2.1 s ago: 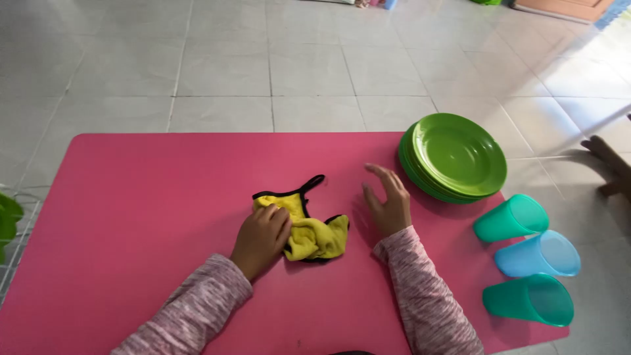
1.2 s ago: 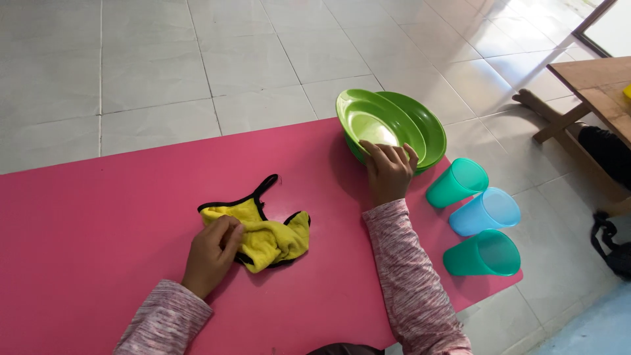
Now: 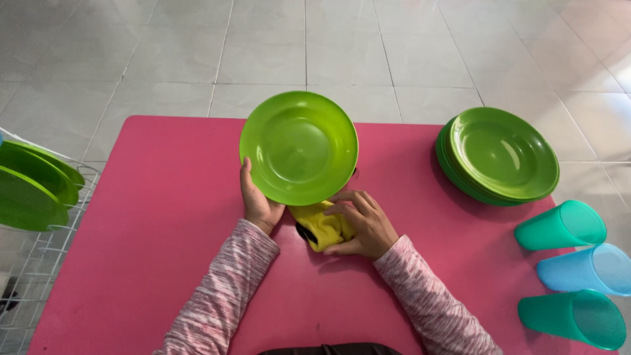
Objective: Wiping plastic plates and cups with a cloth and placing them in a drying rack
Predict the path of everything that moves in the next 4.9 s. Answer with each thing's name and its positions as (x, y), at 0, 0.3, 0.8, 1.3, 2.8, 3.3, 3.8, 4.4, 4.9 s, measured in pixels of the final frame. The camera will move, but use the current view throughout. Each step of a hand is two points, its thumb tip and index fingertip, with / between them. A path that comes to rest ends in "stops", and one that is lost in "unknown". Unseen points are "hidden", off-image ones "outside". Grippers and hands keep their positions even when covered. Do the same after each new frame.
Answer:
green plastic plate: (299, 148) (290, 147) (315, 167) (331, 175) (355, 202) (335, 184) (344, 187) (347, 198) (336, 188)
yellow cloth with black trim: (321, 225) (335, 218) (419, 168) (319, 201) (343, 189) (376, 202) (344, 235) (350, 193) (387, 240)
left hand: (247, 158)/(263, 145) (229, 155)/(252, 142) (253, 168)/(283, 158) (276, 172)/(308, 168) (300, 178)/(327, 177) (279, 169)/(311, 165) (288, 172)/(318, 176) (294, 177)/(324, 175) (279, 174)/(300, 170)
right hand: (321, 253)/(326, 212) (336, 236)/(326, 203) (423, 164)/(440, 153) (299, 218)/(293, 188) (330, 210)/(315, 186) (363, 214)/(364, 176) (321, 245)/(317, 213) (330, 202)/(333, 167) (369, 243)/(364, 216)

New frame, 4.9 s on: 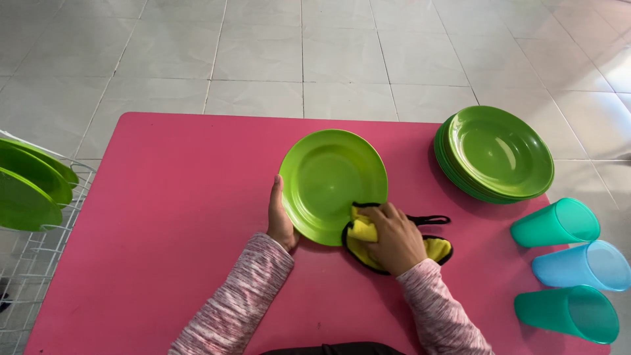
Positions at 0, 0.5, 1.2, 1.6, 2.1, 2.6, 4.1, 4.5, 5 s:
green plastic plate: (333, 187) (350, 206) (339, 191) (344, 198) (346, 201) (351, 204) (347, 199) (339, 194) (344, 197)
yellow cloth with black trim: (385, 239) (391, 180) (345, 241) (386, 198) (348, 231) (385, 198) (329, 214) (387, 220) (333, 212)
left hand: (276, 174)/(297, 169) (294, 178)/(324, 175) (280, 173)/(307, 173) (286, 175)/(319, 174) (287, 177)/(319, 177) (295, 181)/(324, 180) (289, 175)/(321, 178) (277, 175)/(311, 172) (284, 174)/(318, 173)
right hand: (366, 242)/(361, 215) (372, 182)/(377, 151) (313, 252)/(313, 225) (366, 202)/(368, 177) (317, 243)/(317, 220) (356, 202)/(369, 174) (299, 230)/(301, 197) (371, 223)/(371, 197) (316, 229)/(305, 197)

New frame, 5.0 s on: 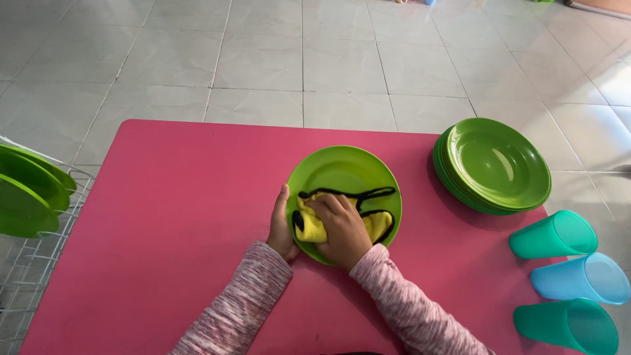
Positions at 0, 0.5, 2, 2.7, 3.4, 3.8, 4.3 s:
green plastic plate: (344, 204) (340, 205) (340, 204) (344, 219) (346, 213) (331, 195) (348, 203)
yellow cloth with black trim: (333, 219) (389, 221) (342, 253) (389, 210) (333, 258) (347, 254) (435, 210)
left hand: (285, 180)/(318, 180) (281, 183)/(313, 182) (279, 184)/(315, 183) (294, 184)/(323, 187) (290, 183)/(325, 189) (272, 179)/(310, 175) (289, 178)/(310, 176)
right hand: (316, 236)/(305, 204) (377, 230)/(376, 201) (321, 261)/(314, 234) (374, 222)/(375, 182) (315, 276)/(300, 243) (338, 250)/(322, 234) (410, 202)/(420, 191)

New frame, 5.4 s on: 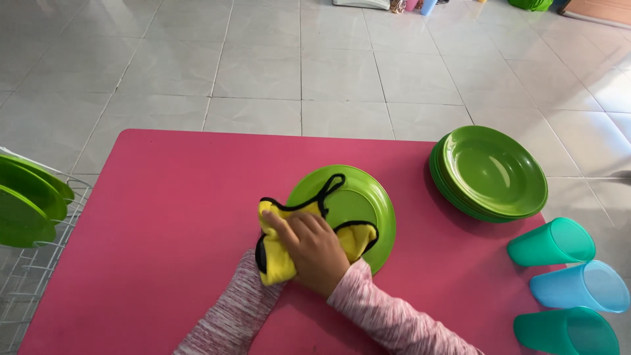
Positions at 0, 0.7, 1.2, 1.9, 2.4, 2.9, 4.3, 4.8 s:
yellow cloth with black trim: (301, 238) (387, 225) (321, 229) (385, 214) (341, 250) (354, 209) (318, 231) (373, 282)
left hand: (286, 193)/(306, 196) (286, 197)/(309, 199) (298, 199)/(318, 201) (290, 200)/(313, 198) (288, 197)/(317, 199) (293, 201)/(320, 202) (299, 198)/(322, 201) (288, 198)/(313, 200)
right hand: (288, 238)/(267, 215) (371, 232)/(375, 209) (299, 245)/(289, 198) (375, 224)/(384, 190) (330, 256)/(319, 236) (355, 233)/(339, 191) (290, 245)/(284, 213) (368, 295)/(348, 287)

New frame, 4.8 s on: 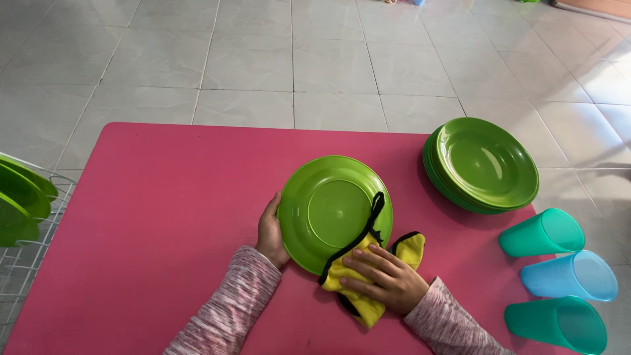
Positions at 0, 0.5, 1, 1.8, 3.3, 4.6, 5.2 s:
green plastic plate: (335, 216) (348, 229) (299, 221) (40, 284) outside (23, 200) (23, 200)
yellow cloth with black trim: (367, 274) (314, 254) (358, 221) (354, 227) (355, 220) (352, 228) (360, 236)
left hand: (281, 192)/(306, 194) (293, 193)/(317, 196) (248, 189)/(272, 188) outside (0, 215)/(13, 219) (297, 241)/(297, 214) (295, 240)/(298, 209)
right hand: (362, 287)/(342, 280) (295, 263)/(287, 239) (349, 225)/(353, 192) (356, 240)/(343, 211) (357, 235)/(346, 205) (348, 256)/(348, 203) (518, 203)/(546, 188)

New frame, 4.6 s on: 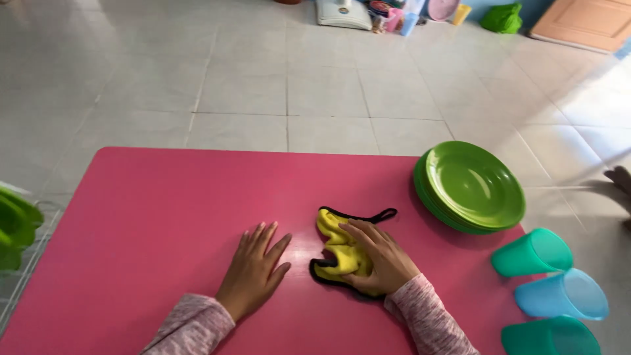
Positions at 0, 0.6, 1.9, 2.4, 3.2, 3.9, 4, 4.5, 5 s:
yellow cloth with black trim: (345, 250) (353, 258) (353, 258) (353, 258) (322, 248) (317, 270) (323, 254) (317, 265) (322, 262)
teal plastic cup: (532, 253) (532, 253) (323, 233) (299, 227) (297, 229) (303, 230) (307, 232) (301, 225) (302, 232)
left hand: (289, 264)/(289, 236) (288, 263)/(291, 230) (340, 264)/(303, 198) (304, 217)/(291, 197) (287, 215)/(296, 202) (284, 213)/(286, 206) (297, 216)/(296, 207) (298, 208)/(297, 197) (292, 219)/(303, 215)
right hand: (341, 279)/(341, 225) (506, 224)/(532, 209) (357, 251)/(334, 229) (328, 204)/(330, 178) (301, 251)/(309, 218) (296, 291)/(293, 277) (310, 261)/(309, 243) (300, 285)/(288, 266) (304, 273)/(299, 254)

